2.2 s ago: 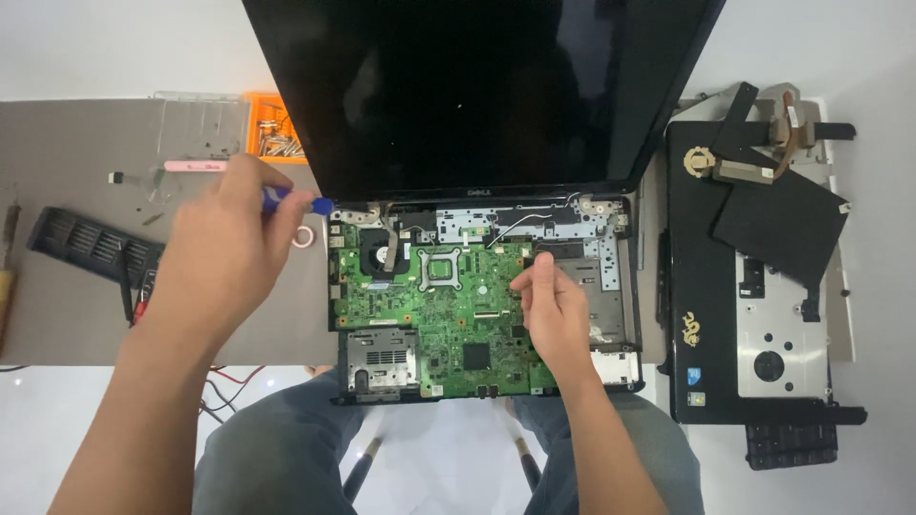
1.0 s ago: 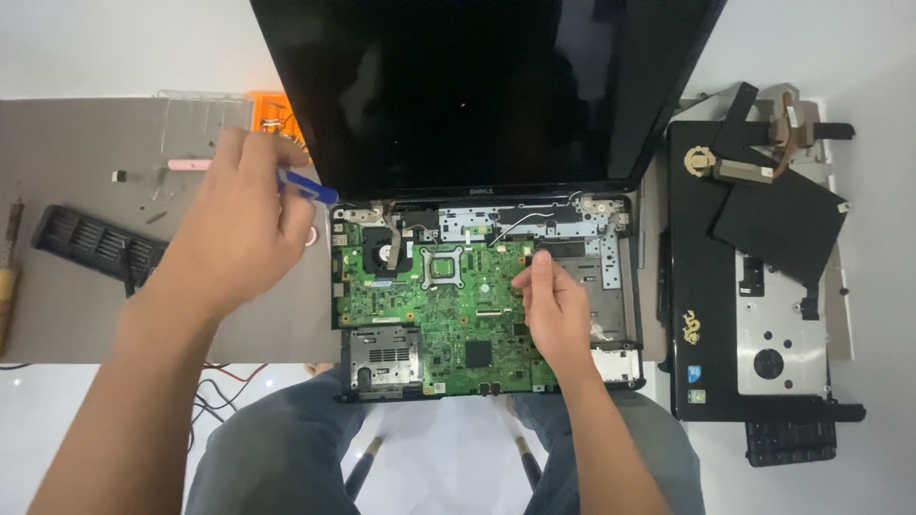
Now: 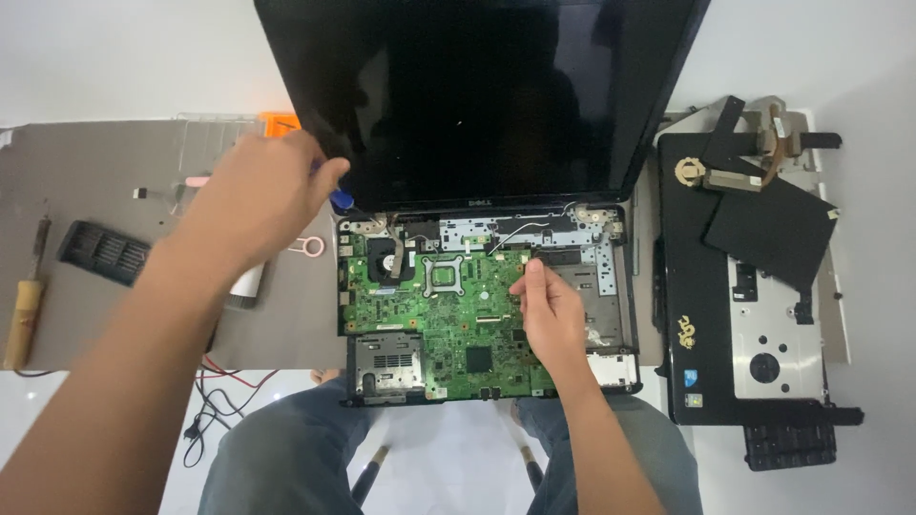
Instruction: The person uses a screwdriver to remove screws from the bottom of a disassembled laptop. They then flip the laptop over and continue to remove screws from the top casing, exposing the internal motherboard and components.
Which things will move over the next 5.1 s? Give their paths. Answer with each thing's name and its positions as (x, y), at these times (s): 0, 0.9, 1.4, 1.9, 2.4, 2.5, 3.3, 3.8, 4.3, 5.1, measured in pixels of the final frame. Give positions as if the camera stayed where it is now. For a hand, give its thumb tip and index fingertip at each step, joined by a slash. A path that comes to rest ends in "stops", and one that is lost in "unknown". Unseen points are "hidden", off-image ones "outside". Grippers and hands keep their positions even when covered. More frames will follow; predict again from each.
left hand: (344, 165)/(307, 188) (358, 186)/(305, 186) (348, 178)/(311, 167) (327, 171)/(292, 173) (323, 165)/(318, 127) (342, 165)/(307, 164) (319, 188)/(315, 147) (324, 182)/(308, 153) (339, 177)/(288, 184) (337, 171)/(267, 181)

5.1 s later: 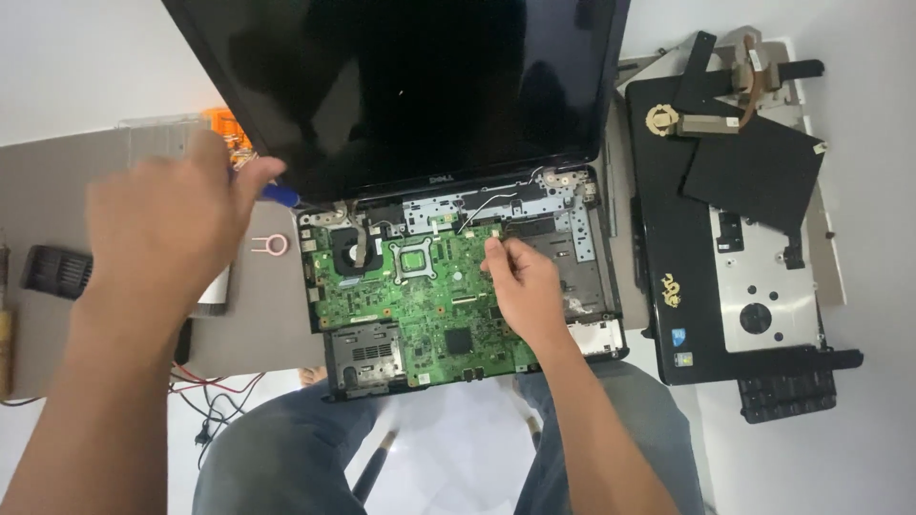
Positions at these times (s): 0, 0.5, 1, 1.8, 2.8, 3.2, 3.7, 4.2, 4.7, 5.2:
blue-handled screwdriver: (281, 195) (276, 199) (260, 204) (429, 270) (361, 313) (397, 320) (457, 314) (466, 288) (87, 262) (68, 262)
left hand: (272, 167)/(195, 187) (272, 153)/(204, 179) (218, 163)/(179, 238) (389, 250)/(391, 286) (337, 233)/(380, 276) (404, 249)/(411, 263) (435, 271)/(453, 285) (459, 306)/(463, 311) (84, 288)/(120, 286) (72, 287)/(111, 298)
right hand: (490, 243)/(490, 280) (489, 245)/(485, 279) (489, 242)/(489, 279) (510, 229)/(498, 280) (497, 263)/(493, 293) (467, 270)/(449, 292) (443, 285)/(461, 303) (476, 261)/(469, 273) (245, 237)/(243, 222) (136, 88)/(133, 121)

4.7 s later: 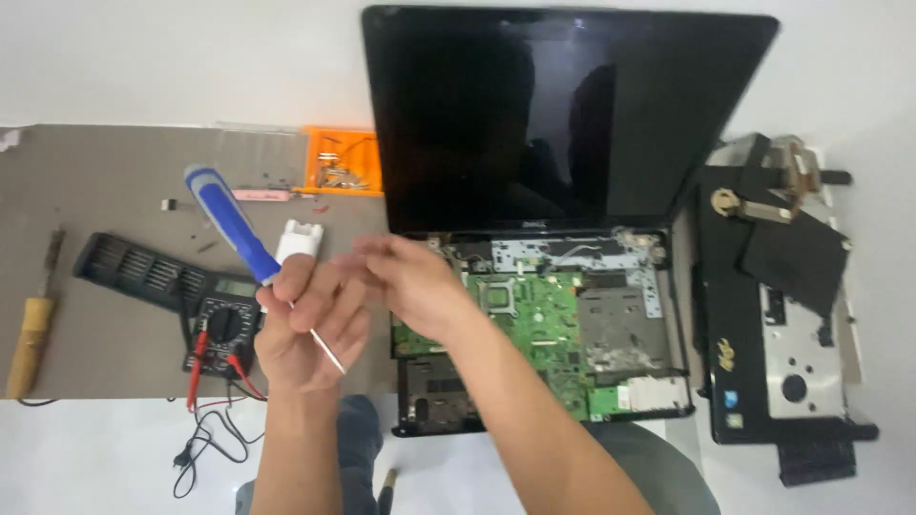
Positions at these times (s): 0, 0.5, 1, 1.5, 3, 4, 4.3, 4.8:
blue-handled screwdriver: (263, 267) (259, 266) (462, 284) (789, 261) (706, 257) (718, 285) (712, 274) (716, 268)
left hand: (258, 293)/(286, 294) (263, 293)/(289, 307) (454, 307)/(455, 331) (638, 433)/(621, 357) (561, 383)/(609, 343) stops
right hand: (366, 256)/(353, 241) (286, 100)/(270, 129) (492, 197)/(459, 224) (888, 231)/(845, 265) (727, 238)/(757, 267) (762, 282)/(773, 301) (754, 275)/(761, 289) (758, 260)/(771, 279)

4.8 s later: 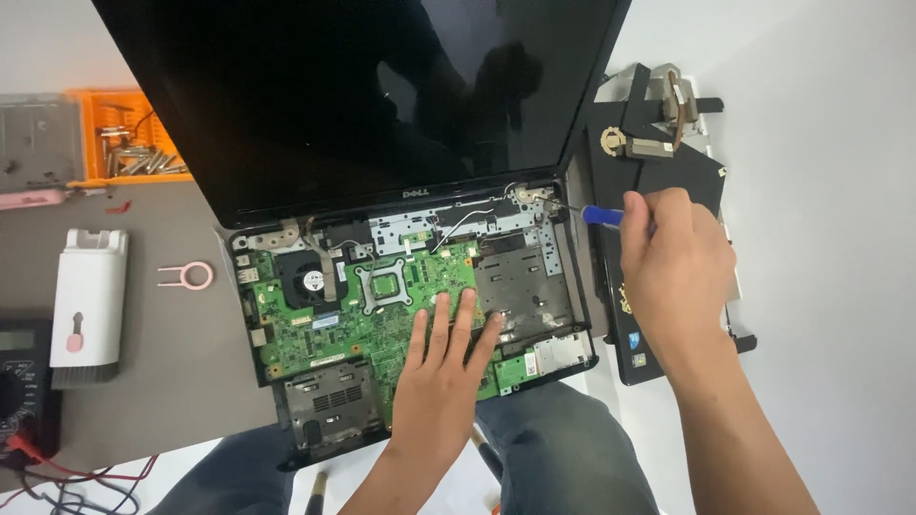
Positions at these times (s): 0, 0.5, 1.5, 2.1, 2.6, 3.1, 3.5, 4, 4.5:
blue-handled screwdriver: (600, 216) (593, 171) (599, 155) (586, 160) (593, 169) (588, 167) (647, 182) (571, 322) (611, 181)
left hand: (459, 369)/(500, 315) (464, 369)/(502, 317) (461, 373)/(498, 317) (467, 376)/(503, 316) (471, 381)/(502, 318) (459, 377)/(502, 316) (469, 378)/(501, 317) (504, 352)/(479, 353) (498, 351)/(469, 354)
right hand: (639, 202)/(653, 220) (607, 151)/(615, 151) (577, 164)/(603, 109) (606, 191)/(566, 136) (603, 152)/(599, 110) (632, 176)/(607, 127) (677, 174)/(682, 162) (604, 303)/(596, 313) (644, 168)/(649, 177)

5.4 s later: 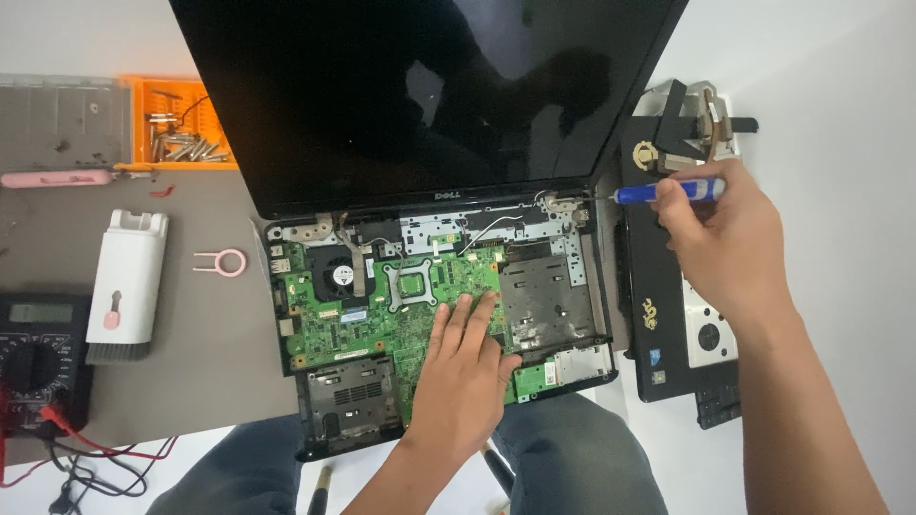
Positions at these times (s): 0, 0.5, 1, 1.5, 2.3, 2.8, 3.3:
blue-handled screwdriver: (634, 195) (607, 178) (619, 180) (618, 175) (615, 178) (621, 183) (615, 178)
right hand: (667, 186)/(674, 189) (648, 119)/(674, 187) (658, 171)/(639, 167) (634, 167)/(636, 111) (621, 146)/(645, 132) (626, 155)/(645, 126) (630, 154)/(641, 67)

